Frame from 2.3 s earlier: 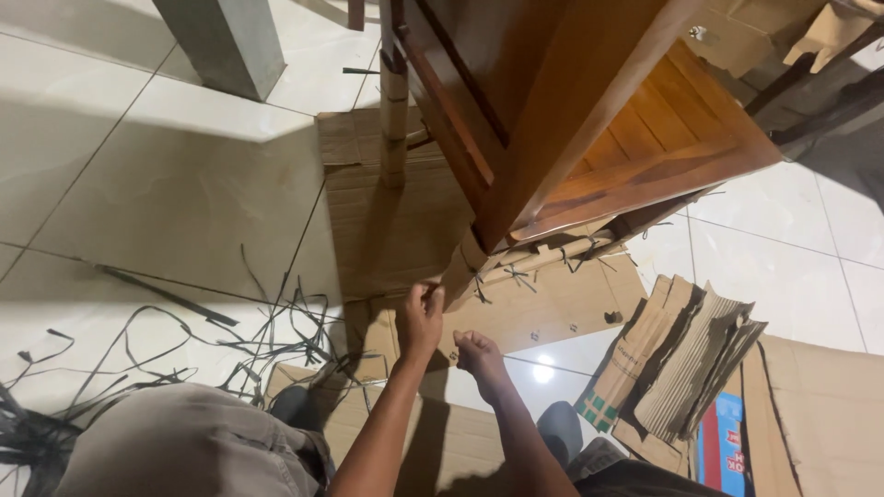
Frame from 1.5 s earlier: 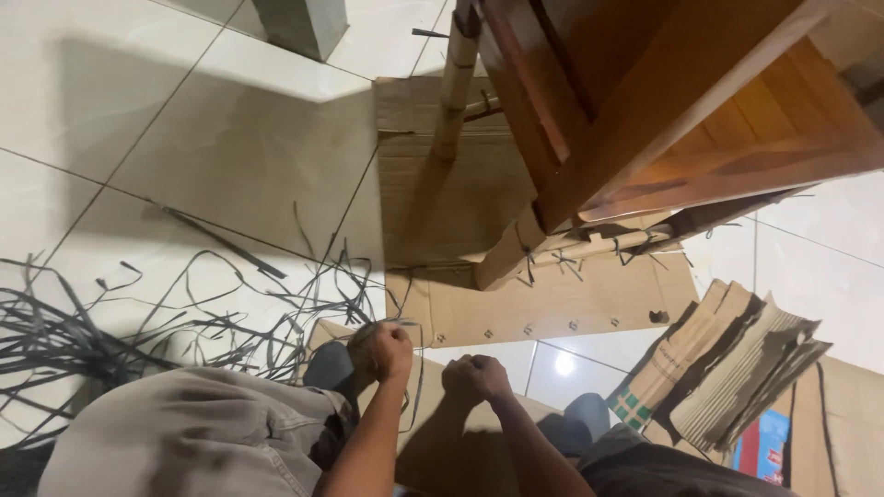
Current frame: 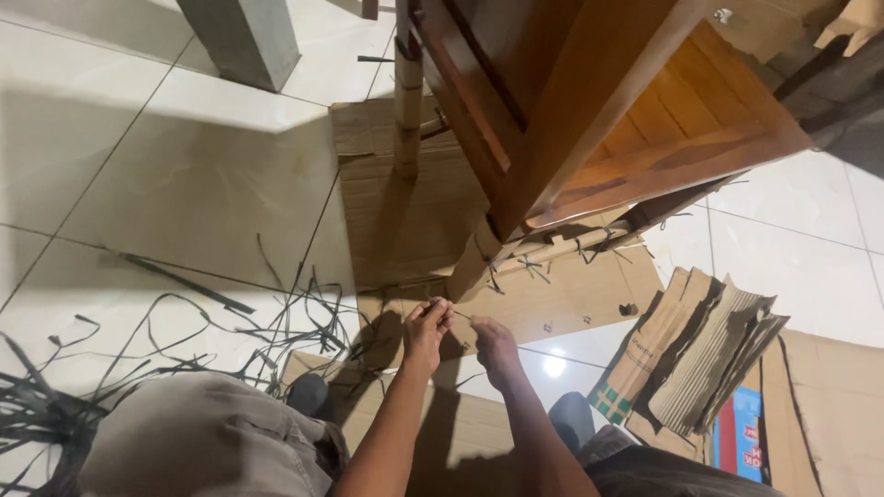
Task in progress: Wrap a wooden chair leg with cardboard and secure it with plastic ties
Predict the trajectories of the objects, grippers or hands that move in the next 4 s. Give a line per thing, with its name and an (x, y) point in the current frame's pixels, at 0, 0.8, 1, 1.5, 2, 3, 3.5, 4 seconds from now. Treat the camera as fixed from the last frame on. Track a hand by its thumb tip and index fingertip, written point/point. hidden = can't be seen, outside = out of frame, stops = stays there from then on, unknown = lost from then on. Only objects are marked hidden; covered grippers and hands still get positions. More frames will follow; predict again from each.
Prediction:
black plastic tie: (460, 315) (494, 271) (492, 271) (486, 269) (474, 281) (470, 310) (468, 295) (470, 294)
left hand: (447, 301)/(442, 302) (472, 257)/(467, 250) (483, 209)/(486, 217) (463, 260)/(463, 245) (457, 285)/(445, 285) (475, 300)/(470, 310) (473, 306)/(471, 309) (464, 311)/(466, 304)
right hand: (474, 323)/(474, 327) (498, 244)/(500, 246) (496, 254)/(495, 255) (504, 268)/(504, 277) (495, 286)/(491, 290) (468, 310)/(462, 321) (472, 293)/(474, 295) (472, 289)/(474, 291)

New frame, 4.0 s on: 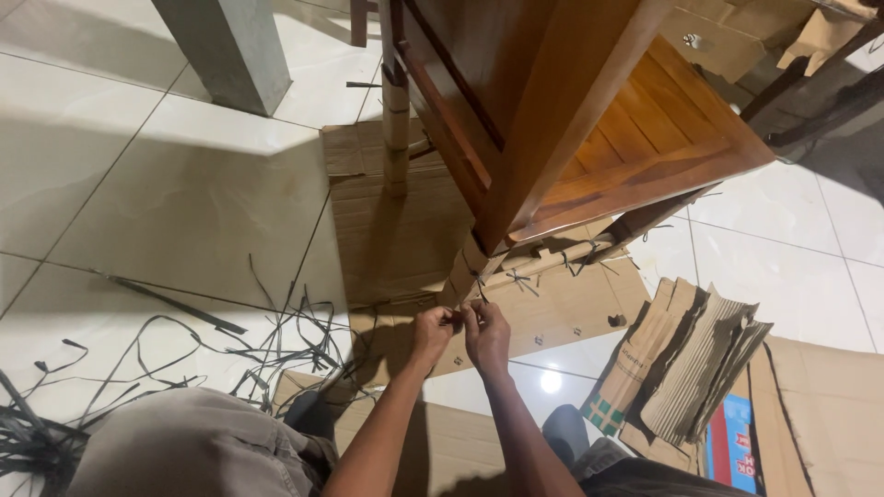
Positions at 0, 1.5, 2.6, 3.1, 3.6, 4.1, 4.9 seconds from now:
left hand: (455, 329)/(457, 322) (451, 294)/(453, 304) (459, 307)/(459, 302) (457, 313)/(456, 311) (443, 298)/(445, 308) (443, 296)/(449, 300) (446, 295)/(451, 293)
right hand: (462, 308)/(464, 310) (461, 310)/(463, 314) (463, 313)/(457, 313) (468, 311)/(467, 304) (483, 304)/(482, 302) (467, 310)/(467, 316) (475, 317)/(475, 320)

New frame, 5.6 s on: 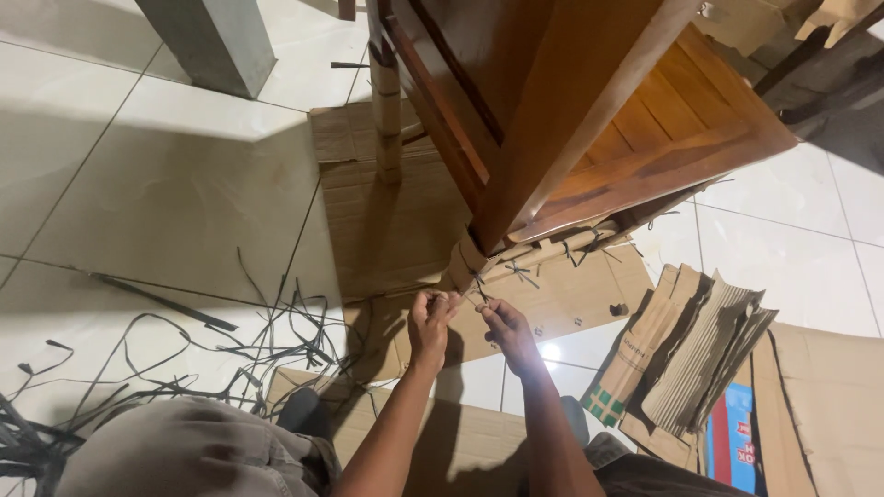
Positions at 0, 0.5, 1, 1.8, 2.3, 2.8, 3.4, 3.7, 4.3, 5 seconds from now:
left hand: (446, 292)/(446, 293) (457, 296)/(457, 298) (461, 312)/(460, 320) (461, 318)/(458, 316) (443, 303)/(444, 302) (452, 294)/(453, 297) (452, 293)/(454, 302) (450, 292)/(451, 300) (451, 301)/(452, 292) (448, 300)/(448, 298)
right hand: (483, 311)/(481, 314) (477, 317)/(474, 321) (473, 306)/(473, 312) (456, 303)/(456, 298) (456, 302)/(456, 299) (457, 304)/(457, 300) (458, 302)/(458, 301) (461, 304)/(456, 299) (457, 300)/(456, 300) (460, 303)/(457, 306)

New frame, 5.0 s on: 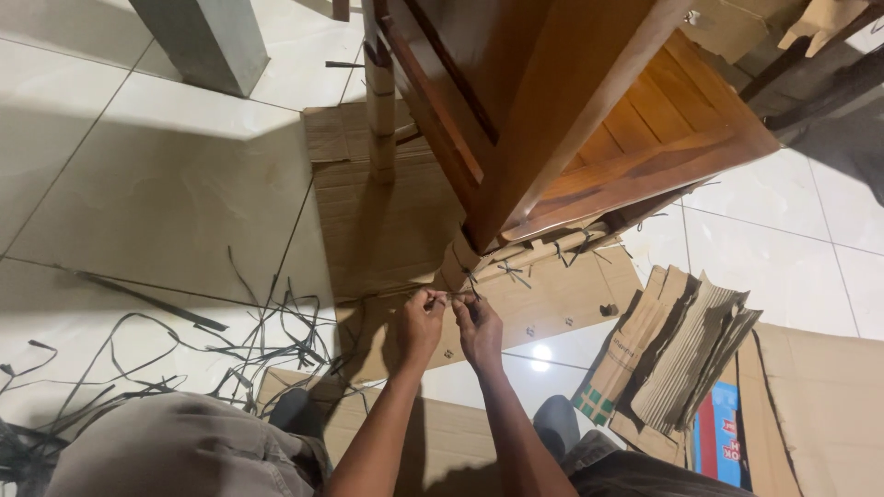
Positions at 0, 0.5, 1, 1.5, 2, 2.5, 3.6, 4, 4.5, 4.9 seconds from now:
short black plastic tie: hidden hidden (359, 313) (359, 313) (359, 313) (352, 323) (412, 324) (368, 321) stops
black plastic tie: hidden hidden hidden hidden hidden hidden hidden (306, 333) (297, 354) (295, 360)
left hand: (445, 300)/(444, 298) (437, 295)/(437, 293) (436, 293)/(441, 285) (438, 291)/(439, 288) (414, 351)/(414, 340) (370, 347)/(361, 328) (419, 325)/(412, 322) (361, 312)/(340, 302) (298, 357)/(286, 351) (298, 365)/(288, 358)
right hand: (456, 303)/(454, 306) (460, 309)/(459, 312) (458, 314)/(454, 322) (458, 323)/(456, 328) (449, 380)/(451, 385) (448, 382)/(452, 382) (438, 349)/(438, 358) (415, 385)/(415, 386) (361, 416)/(367, 395) (368, 419)/(375, 411)

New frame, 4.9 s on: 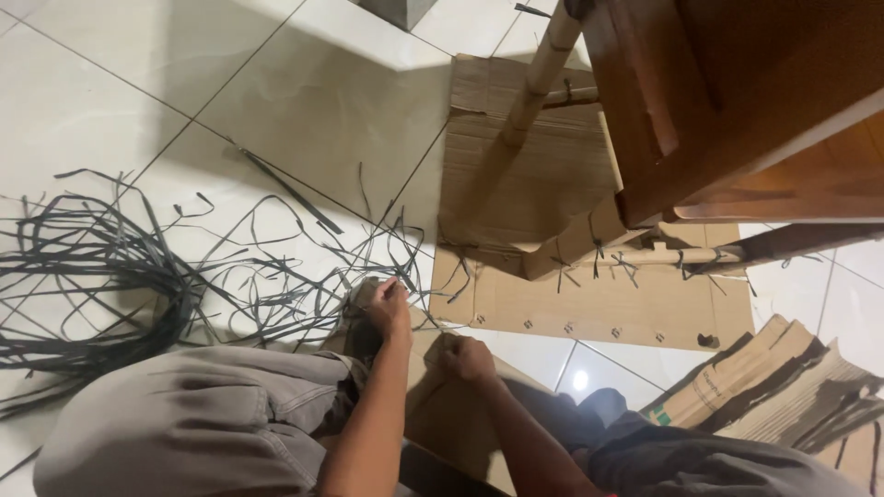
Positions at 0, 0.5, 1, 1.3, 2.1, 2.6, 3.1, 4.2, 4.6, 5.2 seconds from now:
black plastic tie: (401, 280) (487, 313) (538, 325) (560, 332) (565, 290) (561, 299) (559, 299) (547, 311) (546, 310) (544, 302)
left hand: (401, 285)/(393, 277) (466, 313)/(462, 308) (520, 347)/(522, 347) (535, 339)/(536, 330) (549, 253)/(554, 257) (562, 261)/(572, 274) (541, 260)/(544, 263) (548, 307)/(537, 306) (533, 312)/(533, 309) (518, 315)/(526, 305)
right hand: (445, 357)/(451, 352) (497, 317)/(498, 321) (548, 316)/(551, 315) (577, 334)/(586, 336) (584, 307)/(588, 310) (583, 302)/(579, 296) (588, 301)/(588, 295) (545, 323)/(543, 321) (546, 324)/(541, 322) (548, 303)/(546, 304)

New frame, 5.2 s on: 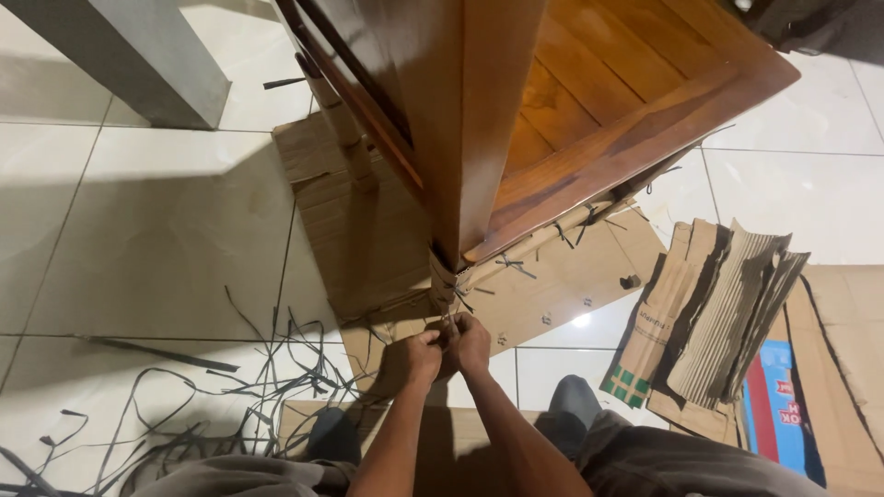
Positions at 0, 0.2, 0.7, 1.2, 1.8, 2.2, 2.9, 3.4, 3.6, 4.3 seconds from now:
left hand: (435, 345)/(440, 330) (431, 342)/(439, 333) (436, 327)/(437, 327) (436, 319)/(438, 316) (441, 322)/(441, 318) (439, 327)/(441, 323) (424, 320)/(421, 321) (438, 324)/(451, 328) (438, 331)/(452, 336) (439, 322)/(440, 319)
right hand: (448, 326)/(447, 326) (445, 329)/(446, 323) (443, 336)/(444, 333) (451, 330)/(450, 331) (445, 331)/(445, 327) (447, 333)/(445, 330) (474, 321)/(478, 318) (461, 331)/(459, 329) (457, 330)/(456, 331) (466, 321)/(458, 320)

